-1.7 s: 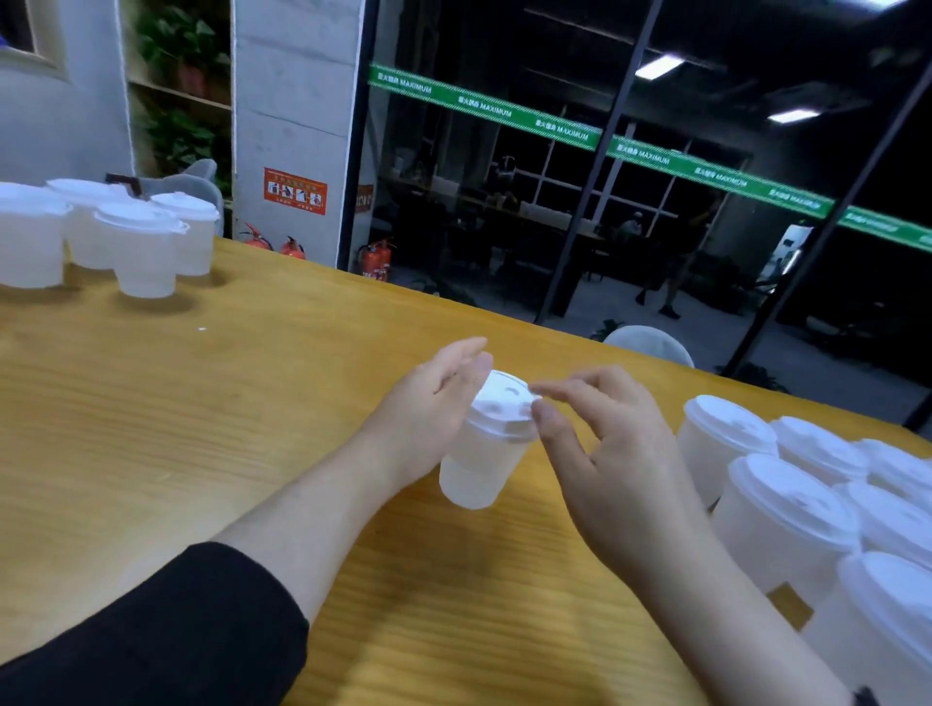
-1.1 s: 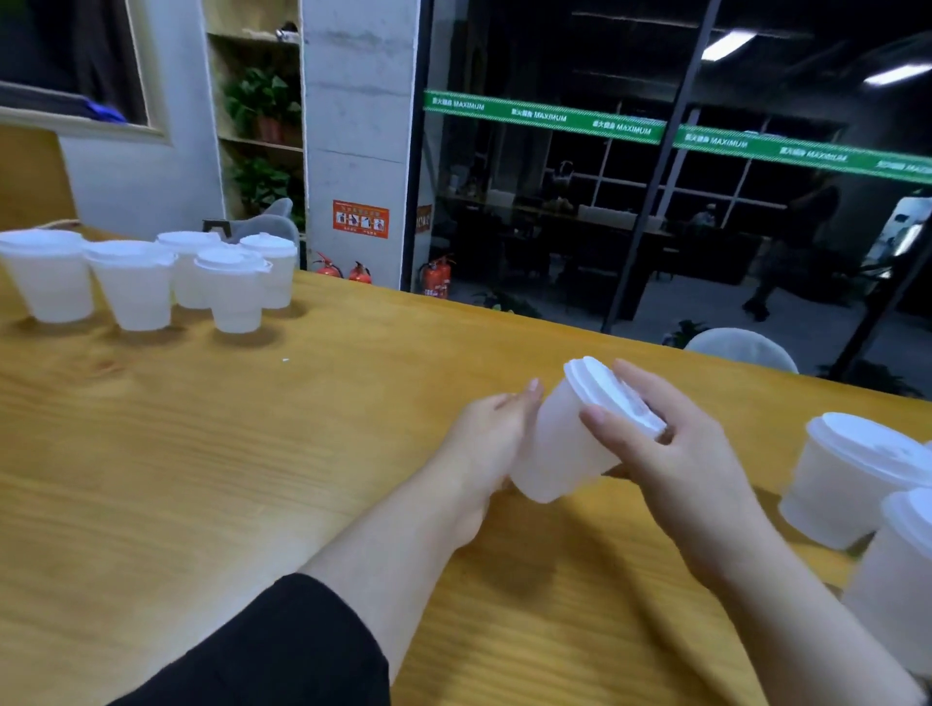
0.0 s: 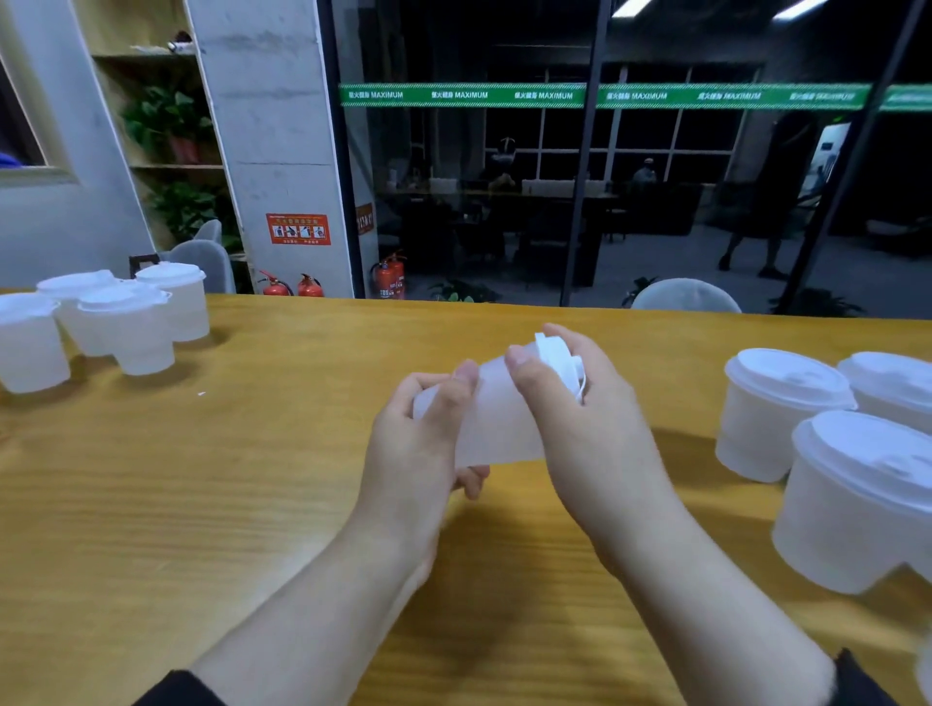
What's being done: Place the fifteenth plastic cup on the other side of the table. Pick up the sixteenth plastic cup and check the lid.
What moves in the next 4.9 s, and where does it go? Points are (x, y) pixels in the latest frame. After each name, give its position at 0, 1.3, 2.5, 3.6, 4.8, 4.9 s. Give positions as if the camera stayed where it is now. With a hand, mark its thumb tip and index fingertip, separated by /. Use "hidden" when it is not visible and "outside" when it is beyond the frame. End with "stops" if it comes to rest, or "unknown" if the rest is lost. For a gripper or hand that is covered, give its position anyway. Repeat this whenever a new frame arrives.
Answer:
translucent plastic cup with white lid: (499, 408) (824, 334) hidden hidden hidden hidden
translucent plastic cup with white lid: (133, 328) (133, 328) hidden hidden (82, 326) (91, 328)
left hand: (472, 364)/(474, 397) outside/(864, 164) unknown
right hand: (508, 348)/(534, 308) outside/(728, 367) unknown

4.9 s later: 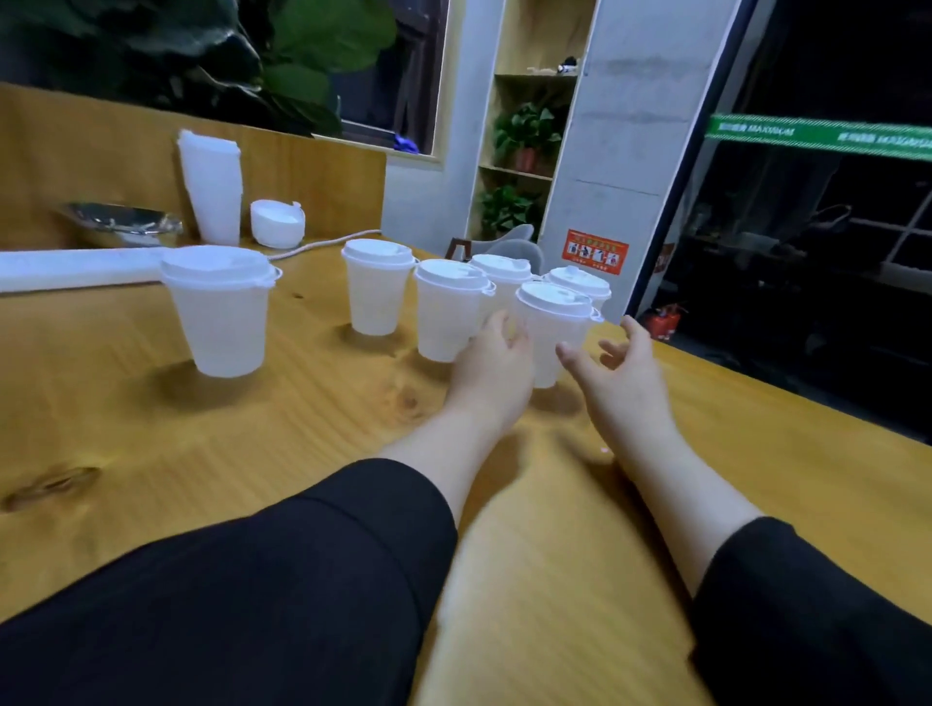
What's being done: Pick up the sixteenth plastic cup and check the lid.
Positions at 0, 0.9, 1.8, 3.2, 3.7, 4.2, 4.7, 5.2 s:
left hand: (526, 320)/(508, 310) outside unknown
right hand: (559, 342)/(620, 312) outside unknown

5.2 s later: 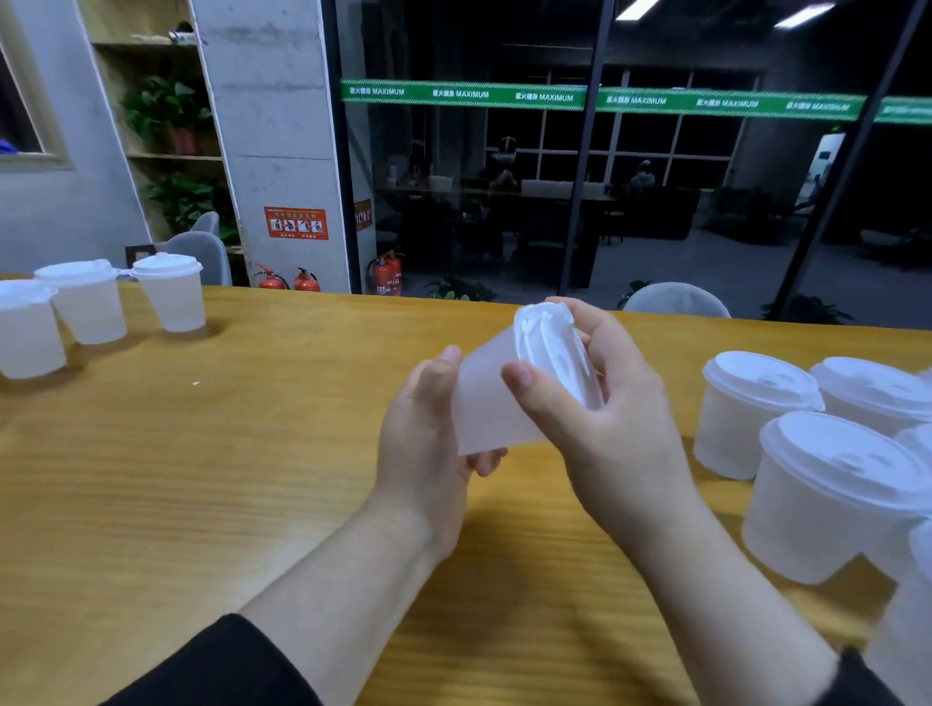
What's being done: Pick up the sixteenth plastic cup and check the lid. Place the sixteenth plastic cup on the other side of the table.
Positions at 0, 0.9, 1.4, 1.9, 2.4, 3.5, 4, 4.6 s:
translucent plastic cup with white lid: (517, 383) (660, 415) (662, 424) (599, 416) (627, 393) hidden hidden (640, 383)
translucent plastic cup with white lid: hidden hidden hidden hidden hidden outside outside (221, 362)
left hand: (465, 352)/(494, 376) outside/(847, 295) (716, 259)/(686, 304) (509, 357)/(564, 386) (557, 336)/(581, 360) outside outside (176, 275)/(228, 322)
right hand: (513, 375)/(538, 310) (825, 519)/(634, 450) (909, 400)/(714, 452) (574, 385)/(627, 338) (650, 324)/(672, 356) outside outside (209, 381)/(286, 305)

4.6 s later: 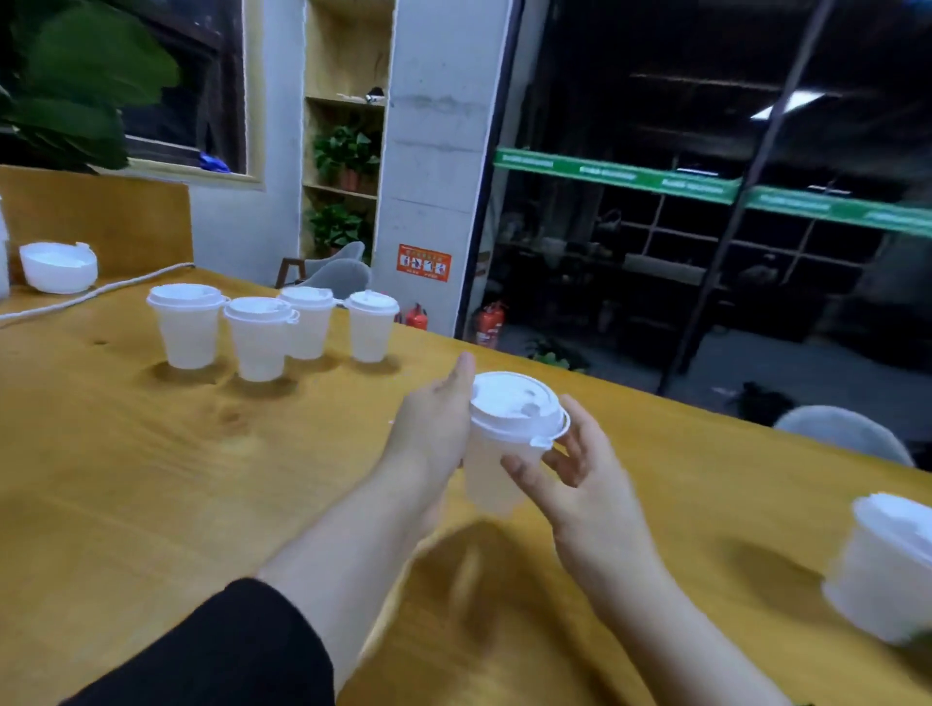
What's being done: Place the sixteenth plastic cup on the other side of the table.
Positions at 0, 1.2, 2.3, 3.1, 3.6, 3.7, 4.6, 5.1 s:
translucent plastic cup with white lid: (507, 441) (718, 597) (711, 610) (751, 552) (806, 569) (811, 565) (812, 581) (779, 544)
left hand: (471, 346)/(490, 393) (679, 500)/(698, 498) (701, 508)/(661, 525) (650, 471)/(679, 508) (744, 530)/(795, 566) (765, 526)/(791, 551) (720, 522)/(788, 580) (720, 490)/(722, 516)
right hand: (506, 463)/(549, 390) (785, 588)/(757, 577) (757, 620)/(759, 593) (747, 514)/(748, 454) (834, 566)/(776, 446) (821, 540)/(775, 439) (835, 583)/(792, 448) (862, 495)/(810, 437)

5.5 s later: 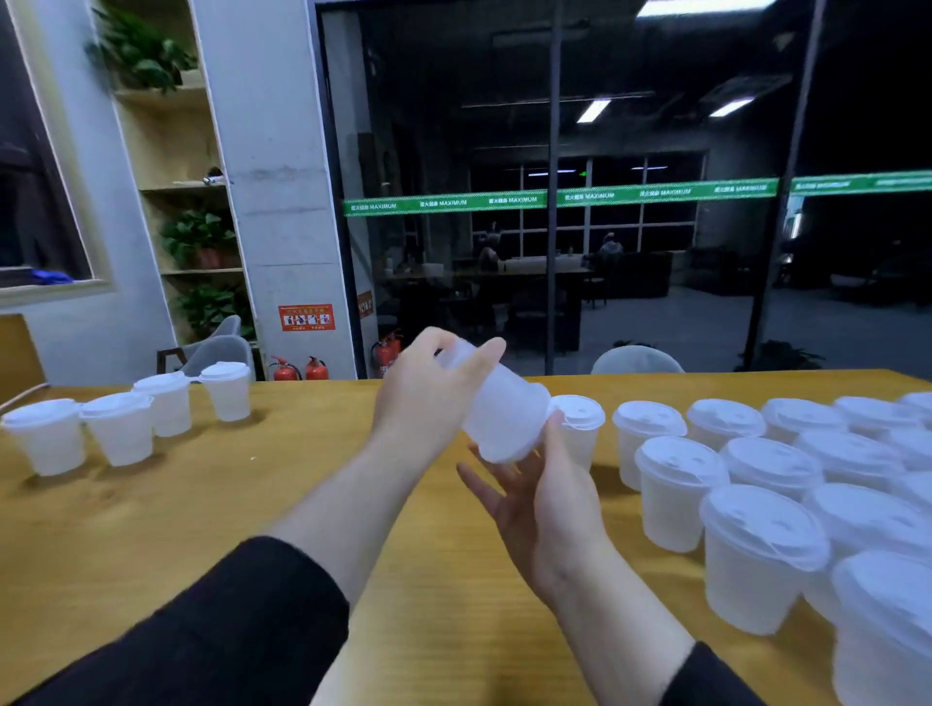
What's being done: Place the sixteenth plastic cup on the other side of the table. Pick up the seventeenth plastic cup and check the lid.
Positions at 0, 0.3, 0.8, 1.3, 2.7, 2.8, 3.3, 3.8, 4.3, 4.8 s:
translucent plastic cup with white lid: (495, 403) (565, 414) (591, 445) (577, 501) hidden hidden hidden hidden (592, 468) (592, 468)
translucent plastic cup with white lid: (119, 426) (119, 426) (119, 426) (119, 426) (119, 426) (119, 426) (129, 430) (318, 455) (458, 491) (462, 491)
left hand: (493, 335)/(469, 350) (676, 346)/(607, 347) (616, 369)/(582, 391) (521, 469)/(550, 481) (42, 439)/(61, 448) (70, 429)/(75, 435) (84, 409)/(118, 423) (278, 408)/(316, 430) (427, 434)/(429, 423) (461, 474)/(459, 447)
right hand: (550, 411)/(509, 402) (636, 470)/(551, 442) (699, 458)/(600, 467) (565, 471)/(589, 471) (158, 432)/(159, 428) (149, 421)/(157, 415) (110, 439)/(132, 415) (300, 465)/(324, 432) (449, 501)/(479, 447) (503, 460)/(489, 461)

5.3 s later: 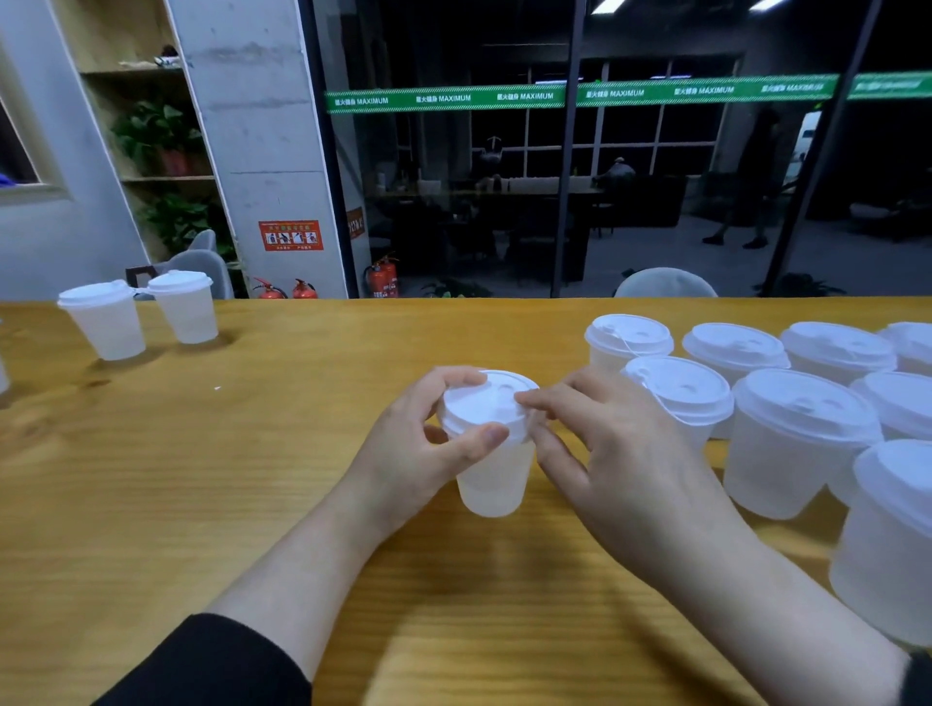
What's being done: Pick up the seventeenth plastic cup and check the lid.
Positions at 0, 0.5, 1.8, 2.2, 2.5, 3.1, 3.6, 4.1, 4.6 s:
translucent plastic cup with white lid: (492, 443) (491, 445) (430, 374) (430, 373) (415, 377) (425, 365) (672, 335) outside (780, 598)
left hand: (501, 425)/(490, 380) (506, 425)/(490, 377) (391, 342)/(431, 368) (395, 339)/(430, 362) (410, 360)/(449, 385) (379, 328)/(417, 356) (904, 161)/(749, 197) outside/(926, 316) (675, 502)/(738, 542)
right hand: (539, 420)/(520, 401) (535, 416)/(516, 411) (383, 308)/(407, 287) (398, 332)/(409, 292) (359, 385)/(365, 285) (405, 324)/(459, 252) (789, 395)/(650, 344) outside/(846, 500) (756, 576)/(768, 461)

